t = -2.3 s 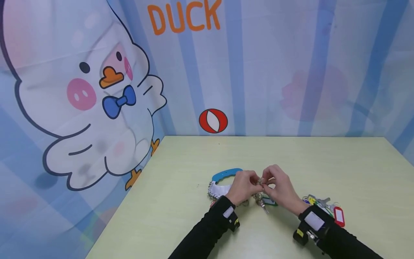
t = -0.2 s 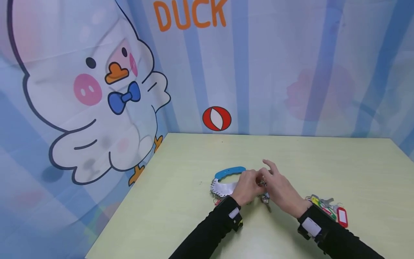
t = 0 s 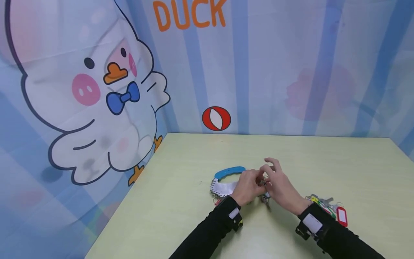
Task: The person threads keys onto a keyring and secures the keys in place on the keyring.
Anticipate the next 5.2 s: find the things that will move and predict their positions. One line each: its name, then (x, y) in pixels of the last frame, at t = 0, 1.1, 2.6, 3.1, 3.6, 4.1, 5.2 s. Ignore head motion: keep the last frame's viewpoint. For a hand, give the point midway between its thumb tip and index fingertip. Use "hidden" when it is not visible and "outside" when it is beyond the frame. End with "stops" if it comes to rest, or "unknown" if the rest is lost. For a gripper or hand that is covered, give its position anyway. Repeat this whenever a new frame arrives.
left hand: (261, 180) (257, 181) (255, 174) (257, 175) (260, 177) (260, 178) (263, 181)

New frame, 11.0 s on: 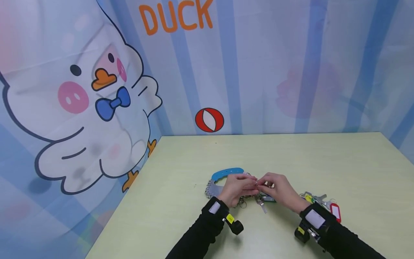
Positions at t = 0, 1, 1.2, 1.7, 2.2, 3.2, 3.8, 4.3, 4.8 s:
silver key with blue tag: (265, 193) hidden hidden (264, 199) (257, 195) (253, 192) (262, 187) stops
right hand: (252, 182) (253, 183) (253, 184) (256, 184) (256, 183) (255, 182) (260, 176) (258, 174) (256, 178)

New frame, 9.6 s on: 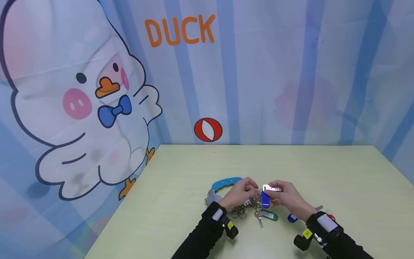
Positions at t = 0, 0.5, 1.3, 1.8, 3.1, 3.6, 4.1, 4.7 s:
silver key with blue tag: (266, 196) (266, 196) (267, 197) (267, 197) (268, 216) (269, 212) stops
key with blue white-label tag: (292, 217) (292, 217) (292, 217) (292, 217) (295, 217) (290, 205) (280, 196) (266, 201)
left hand: (252, 186) (252, 187) (251, 186) (251, 186) (247, 195) (243, 200) (243, 200) (244, 188)
right hand: (260, 183) (261, 183) (264, 183) (264, 183) (288, 204) (280, 190) (271, 185) (253, 191)

